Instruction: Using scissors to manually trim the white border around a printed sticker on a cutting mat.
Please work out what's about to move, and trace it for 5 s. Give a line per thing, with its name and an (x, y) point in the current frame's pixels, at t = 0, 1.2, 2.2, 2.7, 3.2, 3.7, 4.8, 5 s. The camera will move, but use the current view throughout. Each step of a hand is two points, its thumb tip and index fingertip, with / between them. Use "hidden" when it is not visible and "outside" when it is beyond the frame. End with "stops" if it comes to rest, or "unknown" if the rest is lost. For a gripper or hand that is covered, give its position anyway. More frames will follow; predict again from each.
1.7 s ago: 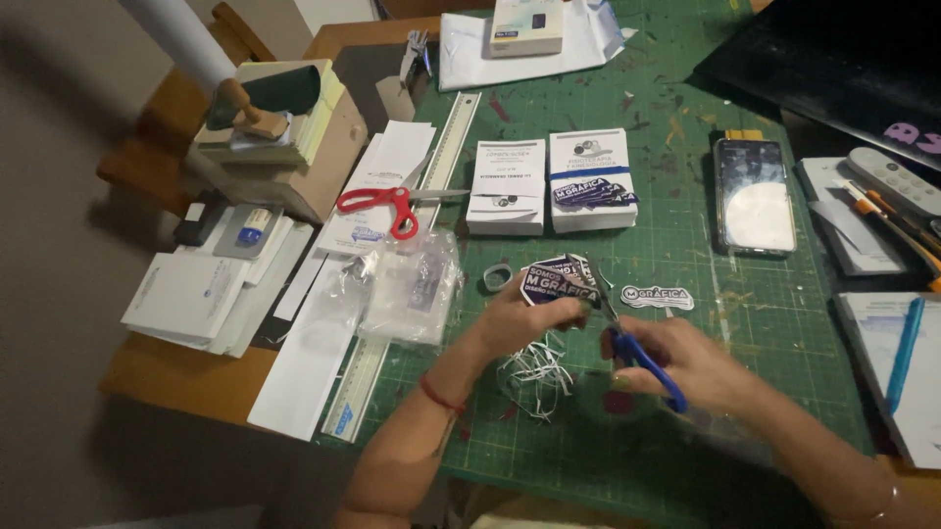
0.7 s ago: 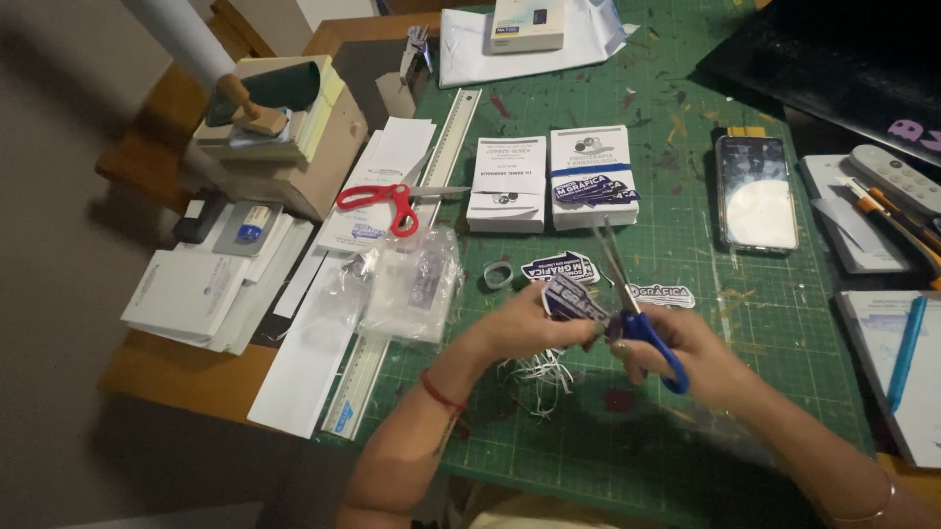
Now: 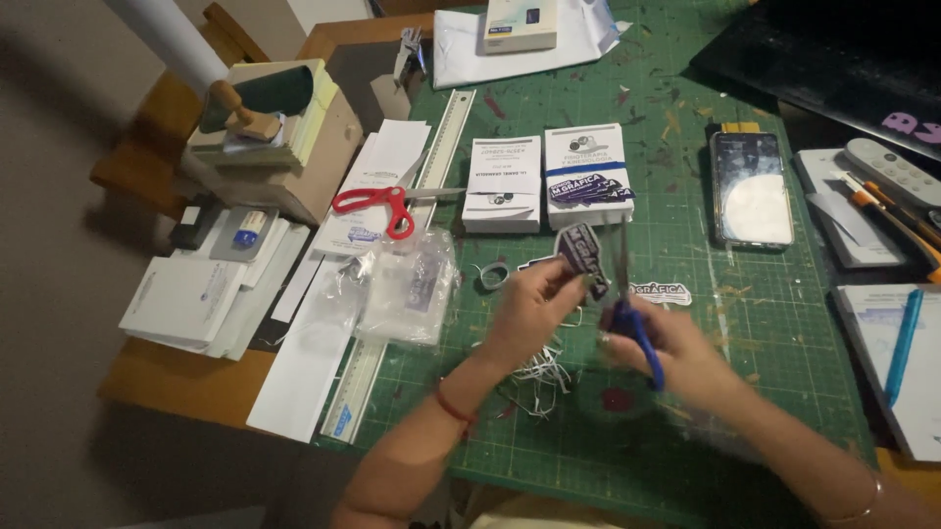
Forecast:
blue-handled scissors: (626, 316) (616, 333) (617, 335) (618, 335) (620, 330) stops
purple arrow-shaped M Gráfica sticker: (584, 259) (587, 262) (600, 262) (604, 259) (591, 262) stops
left hand: (590, 287)/(590, 292) (594, 288)/(579, 298) (591, 281)/(588, 289) (589, 283)/(586, 292) (603, 288)/(594, 304) (589, 290)/(581, 309) (597, 299)/(583, 318) (599, 298)/(587, 317)
right hand: (603, 349)/(606, 337) (595, 367)/(597, 360) (597, 372)/(604, 367) (602, 372)/(605, 365) (597, 365)/(595, 359) (604, 370)/(606, 363) stops

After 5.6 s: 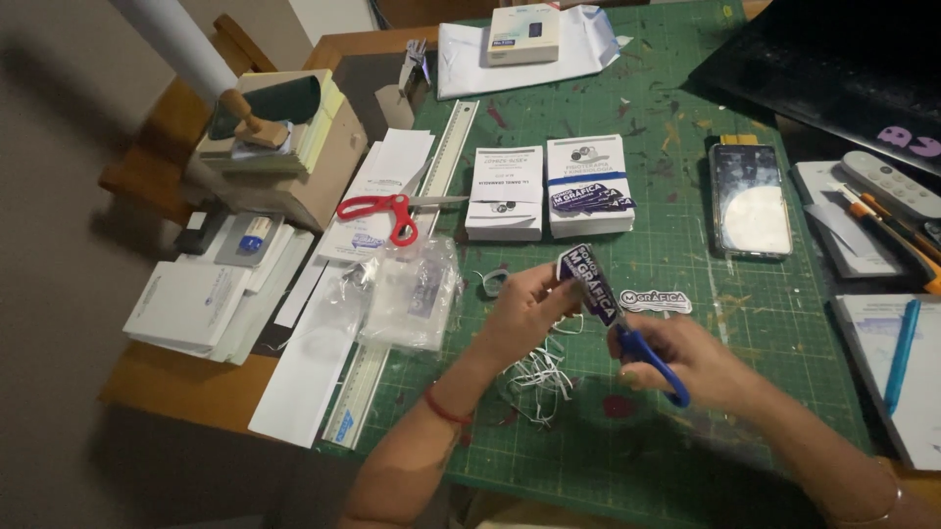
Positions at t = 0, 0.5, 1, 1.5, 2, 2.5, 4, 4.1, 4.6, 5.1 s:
purple arrow-shaped M Gráfica sticker: (588, 281) (602, 297) (599, 298) (602, 304) (605, 302) (598, 313) (600, 329) (600, 329) (607, 324) (588, 284)
left hand: (587, 285)/(588, 297) (601, 294)/(603, 307) (591, 303)/(593, 313) (595, 304)/(593, 320) (604, 300)/(596, 329) (592, 313)/(581, 333) (599, 332)/(583, 350) (600, 330)/(584, 348) (601, 329)/(605, 333) (590, 291)/(593, 295)
right hand: (619, 379)/(620, 367) (604, 375)/(609, 367) (611, 379)/(609, 373) (617, 380)/(612, 373) (607, 375)/(611, 366) (623, 384)/(617, 376) (609, 385)/(609, 376) (609, 381)/(611, 374) (607, 378)/(609, 360) (609, 361)/(610, 346)

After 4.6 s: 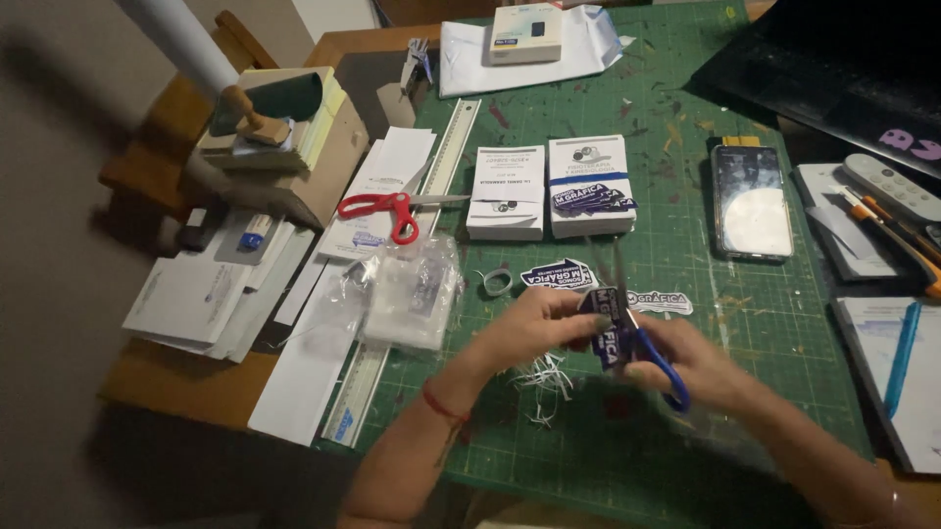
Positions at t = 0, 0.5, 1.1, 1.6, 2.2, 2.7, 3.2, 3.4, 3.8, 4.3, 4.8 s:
purple arrow-shaped M Gráfica sticker: (609, 325) (590, 285) (596, 294) (597, 288) (587, 286) (586, 289) (585, 290) (583, 291) (581, 293) (588, 290) (589, 287)
left hand: (603, 329)/(607, 334) (592, 292)/(596, 296) (603, 294)/(601, 308) (601, 293)/(599, 304) (594, 302)/(596, 301) (593, 305)/(592, 306) (587, 311)/(592, 311) (588, 313)/(591, 310) (592, 318)/(592, 318) (596, 311)/(597, 304) (607, 311)/(602, 278)

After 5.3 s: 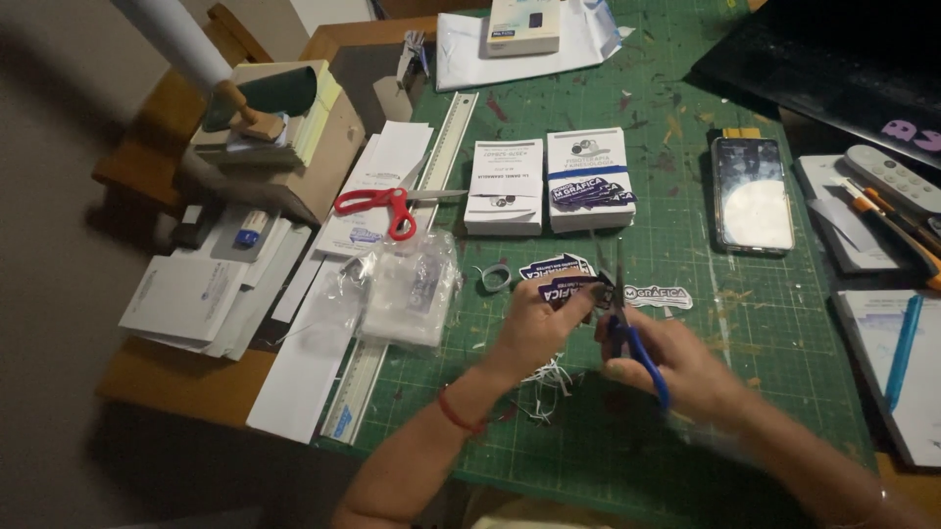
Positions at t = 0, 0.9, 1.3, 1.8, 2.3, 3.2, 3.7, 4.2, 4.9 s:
blue-handled scissors: (623, 328) (622, 338) (623, 336) (629, 328) (628, 379) (641, 350) (673, 285) (663, 292) (627, 327)
purple arrow-shaped M Gráfica sticker: (575, 291) (563, 290) (562, 291) (554, 276) (555, 181) (586, 182) stops
purple arrow-shaped M Gráfica sticker: (556, 269) (556, 269) (556, 269) (556, 269) (556, 269) (556, 269) (568, 267) (576, 236) (602, 251)
left hand: (600, 294)/(600, 313) (588, 304)/(581, 319) (590, 309)/(586, 316) (567, 298)/(565, 309) (540, 194)/(546, 185) (558, 213)/(554, 203) (552, 277)/(545, 255) (558, 246)/(558, 251) (598, 271)/(589, 287)
right hand: (601, 369)/(600, 357) (607, 376)/(606, 370) (608, 376)/(609, 368) (618, 364)/(619, 362) (620, 414)/(629, 398) (631, 380)/(635, 376) (662, 309)/(658, 312) (651, 312)/(639, 305) (606, 363)/(604, 350)

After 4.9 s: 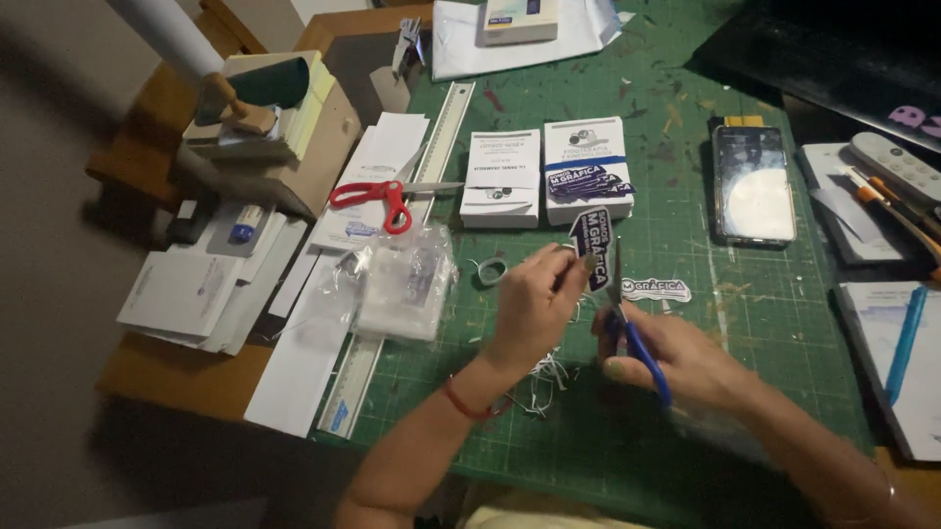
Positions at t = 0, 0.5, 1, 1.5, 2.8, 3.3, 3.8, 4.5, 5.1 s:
purple arrow-shaped M Gráfica sticker: (594, 247) (586, 251) (577, 248) (589, 257) (597, 248) (613, 254) (618, 258) (599, 257) (597, 258)
left hand: (592, 267)/(583, 282) (596, 264)/(581, 294) (583, 267)/(579, 293) (593, 273)/(579, 299) (589, 284)/(592, 291) (598, 284)/(586, 294) (599, 287)/(589, 295) (613, 288)/(600, 311) (609, 293)/(599, 313)
right hand: (600, 360)/(599, 346) (600, 357)/(604, 356) (605, 364)/(608, 356) (602, 376)/(605, 358) (609, 364)/(611, 351) (610, 367)/(609, 352) (613, 376)/(615, 358) (617, 374)/(616, 357) (615, 368)/(616, 358)

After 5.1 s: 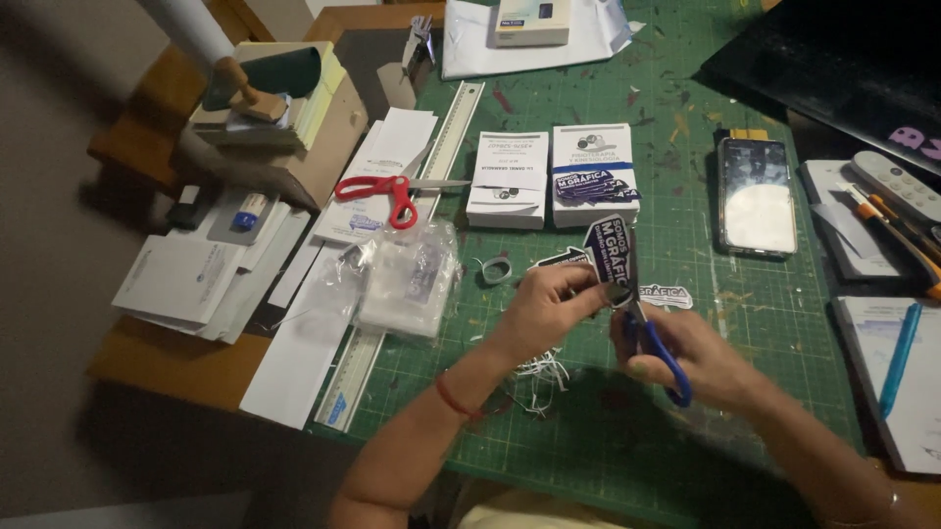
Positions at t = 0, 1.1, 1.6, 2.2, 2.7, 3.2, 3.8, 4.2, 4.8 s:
purple arrow-shaped M Gráfica sticker: (612, 256) (606, 267) (610, 271) (610, 274) (618, 280) (617, 284) (617, 290) stops
left hand: (619, 292)/(608, 312) (601, 283)/(598, 292) (605, 285)/(603, 296) (605, 286)/(603, 295) (619, 292)/(624, 288) (612, 291)/(619, 287) (611, 296)/(606, 309) (623, 298)/(625, 304) (616, 300)/(615, 311)
right hand: (620, 367)/(620, 359) (641, 367)/(617, 348) (625, 369)/(616, 356) (624, 366)/(621, 357) (616, 373)/(620, 358) (628, 368)/(626, 358) (640, 364)/(620, 358) (628, 363)/(622, 351) (624, 363)/(619, 353)

